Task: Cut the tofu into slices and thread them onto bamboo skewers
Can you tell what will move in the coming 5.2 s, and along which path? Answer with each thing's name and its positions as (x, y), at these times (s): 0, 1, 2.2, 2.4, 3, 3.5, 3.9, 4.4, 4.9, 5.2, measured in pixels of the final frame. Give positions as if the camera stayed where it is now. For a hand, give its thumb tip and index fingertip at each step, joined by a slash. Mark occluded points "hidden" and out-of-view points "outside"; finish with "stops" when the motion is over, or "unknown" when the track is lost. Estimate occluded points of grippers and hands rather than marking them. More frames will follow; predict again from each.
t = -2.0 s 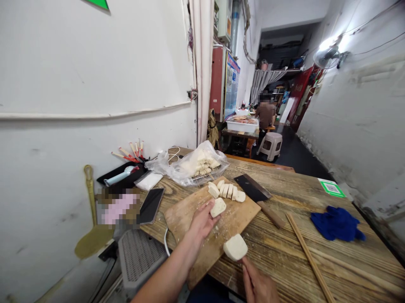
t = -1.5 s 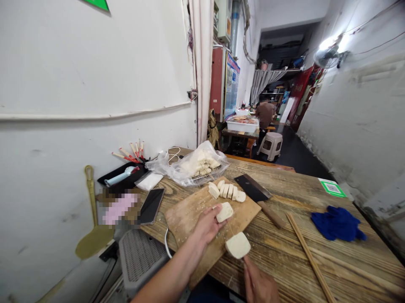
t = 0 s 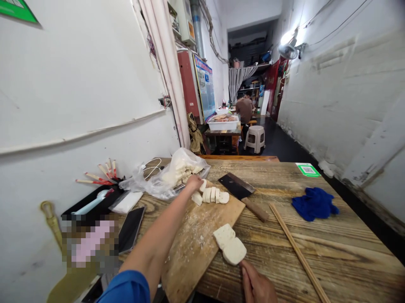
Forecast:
rounded square tofu slice: (234, 251) (219, 254) (220, 262) (220, 261) (231, 262) (224, 262) (225, 261) (225, 263) (224, 259) (219, 238)
rectangular tofu slice: (224, 235) (208, 237) (209, 246) (209, 246) (217, 246) (211, 247) (212, 246) (213, 248) (213, 244) (209, 224)
small rounded tofu slice: (202, 185) (185, 212) (191, 214) (190, 214) (190, 217) (191, 216) (192, 217) (193, 217) (199, 221) (204, 213)
bamboo skewer: (241, 263) (227, 267) (229, 275) (229, 274) (240, 275) (232, 274) (233, 274) (233, 275) (231, 271) (225, 248)
left hand: (205, 178)/(204, 180) (182, 210)/(191, 205) (186, 212)/(186, 205) (186, 213)/(188, 206) (186, 221)/(188, 212) (188, 217)/(186, 209) (187, 215)/(187, 211) (188, 216)/(188, 211) (196, 219)/(196, 216) (174, 208)/(191, 206)
right hand: (245, 274)/(237, 260) (231, 278)/(225, 264) (231, 290)/(225, 274) (231, 289)/(226, 273) (243, 288)/(236, 272) (236, 287)/(231, 273) (236, 286)/(231, 272) (236, 289)/(230, 274) (234, 284)/(230, 268) (228, 259)/(224, 246)

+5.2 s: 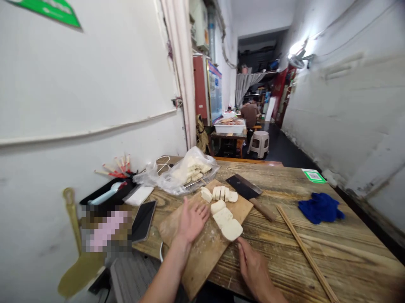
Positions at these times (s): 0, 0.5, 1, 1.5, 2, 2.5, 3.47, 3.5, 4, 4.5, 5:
rounded square tofu slice: (232, 230) (226, 231) (226, 233) (225, 233) (226, 232) (226, 225) (216, 225) (216, 222) (201, 185) (187, 173) hidden
rectangular tofu slice: (223, 217) (217, 218) (217, 220) (217, 219) (213, 214) (213, 209) (203, 215) (203, 214) (193, 178) hidden hidden
small rounded tofu slice: (218, 207) (212, 205) (208, 206) (208, 207) (206, 204) (208, 198) (195, 206) (195, 205) (187, 173) hidden hidden
bamboo skewer: (238, 239) (233, 240) (233, 241) (231, 242) (232, 242) (231, 237) (226, 236) (226, 234) (207, 191) (191, 179) hidden
left hand: (190, 200)/(204, 200) (212, 207)/(215, 204) (203, 202)/(211, 202) (217, 213)/(218, 210) (211, 206)/(214, 206) (227, 224)/(226, 220) (195, 201)/(200, 200) (194, 200)/(200, 199) (181, 180)/(185, 176) (173, 170)/(177, 167) (172, 172)/(177, 165)
right hand: (242, 249)/(236, 238) (238, 249)/(227, 238) (238, 251)/(228, 240) (236, 252)/(225, 240) (238, 251)/(227, 244) (236, 242)/(227, 235) (230, 241)/(226, 237) (230, 241)/(226, 237) (210, 193)/(207, 194) (192, 181)/(194, 181) (179, 178)/(181, 176)

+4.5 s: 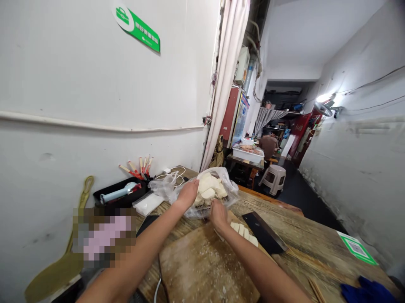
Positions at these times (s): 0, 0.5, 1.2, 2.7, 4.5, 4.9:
pitted tofu slice: hidden hidden hidden hidden (254, 245) (231, 256)
bundle of bamboo skewers: (316, 291) (316, 291) outside outside outside outside
left hand: (198, 187)/(201, 184) (196, 189)/(201, 182) (247, 232)/(250, 224) outside (257, 258)/(257, 232) (228, 247)/(236, 247)
right hand: (213, 205)/(213, 205) (198, 197)/(201, 195) outside outside outside outside

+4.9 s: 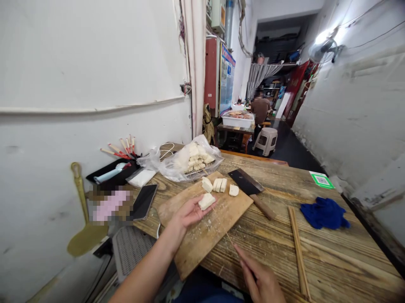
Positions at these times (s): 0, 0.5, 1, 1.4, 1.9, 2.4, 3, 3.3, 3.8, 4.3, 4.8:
bamboo skewer: (233, 244) (232, 245) (231, 245) (232, 242) (236, 232) (244, 234) (244, 234) (228, 237) (225, 243) stops
pitted tofu slice: (207, 201) (209, 204) (212, 207) (218, 211) (229, 217) (239, 220) (238, 220) (220, 222) (217, 230) stops
creased tofu slice: hidden hidden hidden hidden hidden hidden (221, 186) (206, 197) (203, 200) (205, 201) (209, 203)
left hand: (204, 196)/(211, 195) (206, 199)/(210, 195) (211, 203)/(212, 200) (216, 208)/(218, 204) (221, 204)/(229, 208) (223, 195)/(226, 175) (220, 192)/(224, 178) (202, 195)/(211, 190) (200, 195)/(204, 191) (206, 198)/(209, 195) (210, 202)/(212, 197)
right hand: (243, 266)/(233, 246) (242, 266)/(231, 247) (241, 268)/(231, 249) (241, 265)/(231, 246) (240, 249)/(234, 231) (251, 254)/(246, 237) (251, 256)/(245, 237) (235, 256)/(228, 237) (233, 263)/(224, 245) stops

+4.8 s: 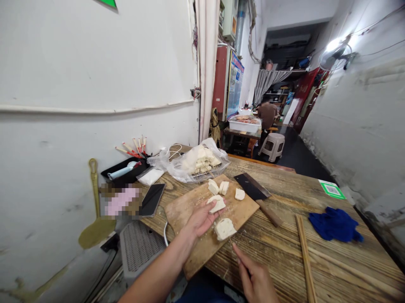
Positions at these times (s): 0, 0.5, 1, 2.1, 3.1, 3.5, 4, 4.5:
bamboo skewer: (232, 242) (232, 234) (240, 236) (234, 240) (259, 242) (259, 243) (263, 245) (274, 249)
pitted tofu slice: (225, 229) (226, 221) (235, 217) (229, 227) (254, 230) (255, 231) (259, 233) (270, 236)
creased tofu slice: (216, 204) (222, 206) (230, 202) (225, 208) (250, 214) (251, 216) (254, 217) (265, 219)
thin tofu slice: hidden hidden hidden (227, 187) (229, 189) (225, 191) (221, 199) (217, 209)
left hand: (217, 203)/(220, 198) (221, 202)/(225, 201) (230, 207)/(232, 206) (227, 203)/(227, 203) (227, 196)/(236, 183) (219, 199)/(231, 183) (223, 222)/(239, 210) (245, 197)/(245, 196)
right hand: (240, 262)/(232, 244) (238, 253)/(231, 235) (245, 248)/(240, 242) (239, 247)/(232, 247) (263, 249)/(256, 247) (263, 250)/(256, 247) (266, 252)/(260, 250) (277, 258)/(270, 252)

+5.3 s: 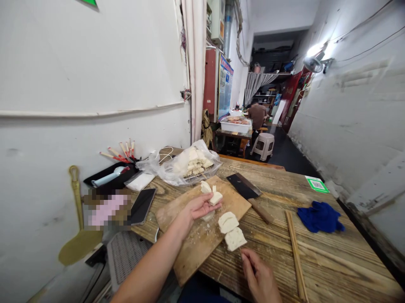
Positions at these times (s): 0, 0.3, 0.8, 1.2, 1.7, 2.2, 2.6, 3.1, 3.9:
bamboo skewer: (240, 249) (239, 251) (239, 251) (237, 244) (234, 234) (231, 233) (232, 233) (229, 237) (226, 239)
pitted tofu slice: (235, 239) (233, 240) (233, 241) (232, 234) (230, 224) (228, 222) (230, 222) (226, 226) (222, 229)
creased tofu slice: (228, 222) (225, 224) (226, 224) (226, 219) (227, 209) (223, 206) (224, 204) (222, 209) (217, 212)
small tofu slice: (216, 199) (214, 200) (217, 204) (222, 206) (222, 195) (220, 193) (220, 191) (217, 195) (214, 198)
left hand: (214, 195)/(217, 194) (213, 198)/(217, 196) (216, 202)/(218, 200) (220, 202)/(222, 203) (221, 204)/(226, 205) (228, 215)/(229, 211) (230, 215)/(231, 211) (225, 207)/(225, 205) (214, 194)/(218, 195)
right hand: (244, 258)/(238, 255) (243, 259)/(237, 257) (243, 259)/(236, 257) (241, 252)/(235, 247) (237, 242)/(231, 239) (233, 238)/(228, 244) (233, 237)/(229, 243) (231, 240)/(228, 250) (229, 241)/(225, 250)

